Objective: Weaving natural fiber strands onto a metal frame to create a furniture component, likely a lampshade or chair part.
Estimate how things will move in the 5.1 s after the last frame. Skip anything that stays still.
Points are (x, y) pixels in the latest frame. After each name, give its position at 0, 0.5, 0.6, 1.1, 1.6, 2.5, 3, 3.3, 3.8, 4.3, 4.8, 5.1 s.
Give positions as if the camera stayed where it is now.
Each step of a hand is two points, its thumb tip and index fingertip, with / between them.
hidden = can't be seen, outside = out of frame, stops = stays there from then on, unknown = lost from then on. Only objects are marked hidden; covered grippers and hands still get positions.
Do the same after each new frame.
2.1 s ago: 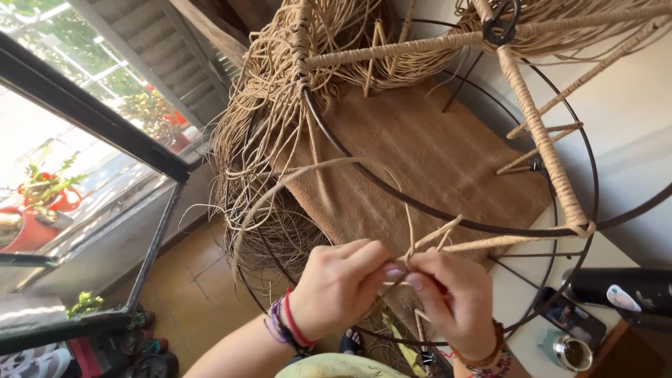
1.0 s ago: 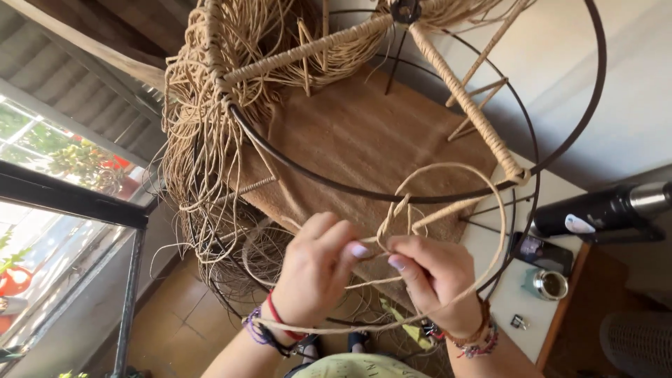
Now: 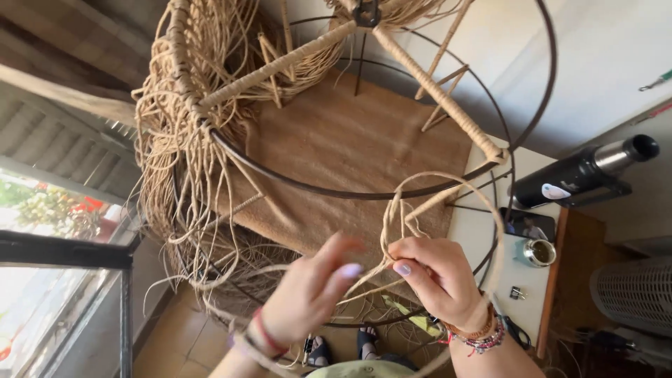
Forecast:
tan fiber cord: (387, 255) (390, 253) (393, 246) (389, 246) (388, 247) (383, 237) (386, 235) (386, 236) (384, 234) (385, 232) (385, 232) (385, 227)
left hand: (357, 268)/(364, 251) (377, 255)/(380, 240) (385, 249)/(380, 199) (396, 260)/(373, 260) (318, 270)/(317, 273) (337, 222)/(340, 239) (365, 242)/(365, 248) (364, 242)/(377, 238) (370, 234)/(384, 226) (298, 264)/(311, 263) (324, 247)/(324, 247) (387, 245)/(377, 236)
right hand: (397, 263)/(389, 261) (399, 261)/(390, 266) (400, 261)/(387, 263) (402, 261)/(396, 268) (408, 257)/(398, 261) (401, 255)/(389, 249) (397, 248)/(388, 249) (397, 245)/(392, 255) (396, 249)/(388, 242) (399, 240)/(387, 226) (397, 242)/(390, 233) (397, 249)/(387, 239)

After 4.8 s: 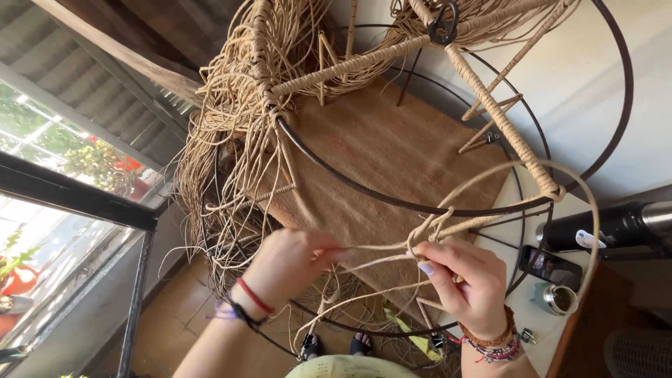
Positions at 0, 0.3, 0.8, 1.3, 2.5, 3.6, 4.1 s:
left hand: (347, 250)/(346, 250) (418, 263)/(408, 251) (414, 269)/(404, 260) (401, 252)/(402, 245) (371, 251)/(379, 246) (342, 192)/(338, 234) (322, 200)/(320, 238)
right hand: (423, 261)/(418, 250) (424, 268)/(415, 256) (422, 268)/(416, 263) (417, 264)/(411, 256) (408, 262)/(402, 258) (454, 239)/(446, 226) (439, 248)/(434, 231)

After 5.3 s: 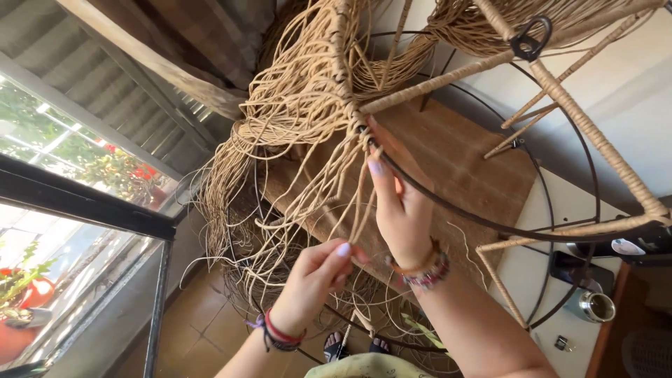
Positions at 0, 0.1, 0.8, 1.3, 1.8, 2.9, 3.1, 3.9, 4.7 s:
tan fiber cord: (359, 205) (355, 207) (344, 202) hidden hidden hidden hidden hidden hidden
round metal lampshade frame with woven fiber: (452, 158) (448, 155) (409, 192) stops
tan fiber cord: hidden hidden hidden hidden hidden hidden (453, 371) outside outside
left hand: (347, 247)/(365, 263) (335, 253)/(356, 261) (309, 250)/(297, 230) (497, 359)/(524, 353) outside (462, 364)/(450, 350) (453, 362)/(444, 356) outside outside
right hand: (374, 163)/(372, 131) (373, 162)/(375, 130) (359, 282)/(363, 244) (492, 357)/(514, 321) outside outside outside outside outside

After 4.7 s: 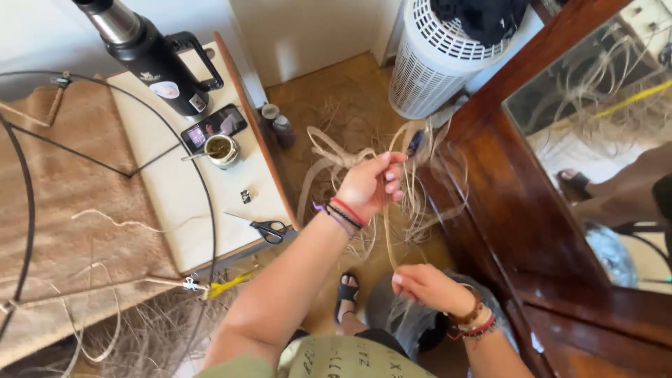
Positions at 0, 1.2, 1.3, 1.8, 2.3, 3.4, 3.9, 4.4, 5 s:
tan fiber cord: (386, 184) (415, 156) (428, 168) (381, 138) (385, 119) (376, 119) (397, 119) (395, 125) (400, 112)
left hand: (390, 156)/(402, 160) (352, 156)/(362, 153) (373, 166)/(399, 174) (366, 126)/(373, 128) (401, 134)/(396, 120) (335, 103)/(342, 105) (382, 107)/(389, 109) (427, 164)/(408, 129) (411, 134)/(396, 93)
right hand: (394, 277)/(401, 295) (476, 211)/(460, 216) (454, 211)/(441, 213) (422, 217)/(422, 224) (407, 166)/(399, 180) (500, 149)/(486, 162) (449, 183)/(437, 180) (413, 133)/(406, 137) (426, 142)/(410, 126)

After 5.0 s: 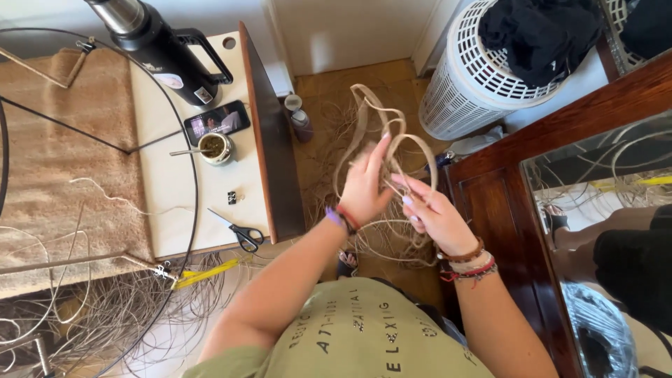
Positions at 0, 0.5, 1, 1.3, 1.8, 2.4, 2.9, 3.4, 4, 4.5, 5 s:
tan fiber cord: (388, 158) (390, 173) (400, 196) (400, 186) (399, 186) (405, 184) (404, 169) (403, 184) (403, 181) (418, 157) (424, 165)
left hand: (397, 182)/(388, 137) (337, 177)/(335, 174) (398, 180)/(393, 146) (371, 169)/(391, 144) (377, 168)/(395, 137) (398, 184)/(397, 184) (368, 171)/(365, 169) (410, 176)/(406, 174) (407, 174)/(409, 172) (373, 154)/(369, 160) (367, 143)/(367, 144)
right hand: (406, 198)/(395, 175) (497, 186)/(486, 179) (432, 187)/(425, 183) (452, 185)/(444, 181) (446, 191)/(436, 188) (426, 196)/(444, 152) (455, 185)/(468, 156) (413, 182)/(407, 179) (419, 178)/(415, 171) (470, 175)/(456, 174) (487, 165)/(474, 157)

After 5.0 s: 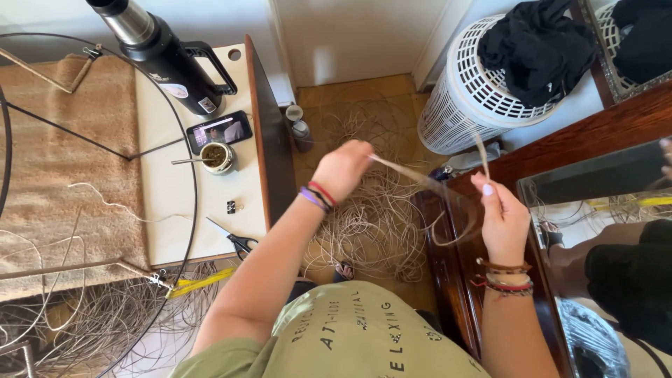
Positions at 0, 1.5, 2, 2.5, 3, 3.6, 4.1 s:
tan fiber cord: (425, 181) (378, 171) (384, 183) (343, 199) (265, 235) (180, 323) (152, 342)
left hand: (369, 156)/(369, 157) (309, 162)/(306, 169) (323, 179)/(321, 182) (280, 206)/(280, 203) (192, 255)/(190, 244) (75, 345)/(125, 302) (77, 349)/(113, 375)
right hand: (488, 184)/(475, 175) (474, 169)/(459, 178) (443, 171)/(430, 178) (388, 180)/(378, 192) (321, 223)/(311, 238) (240, 313)/(234, 322) (206, 339)/(205, 336)

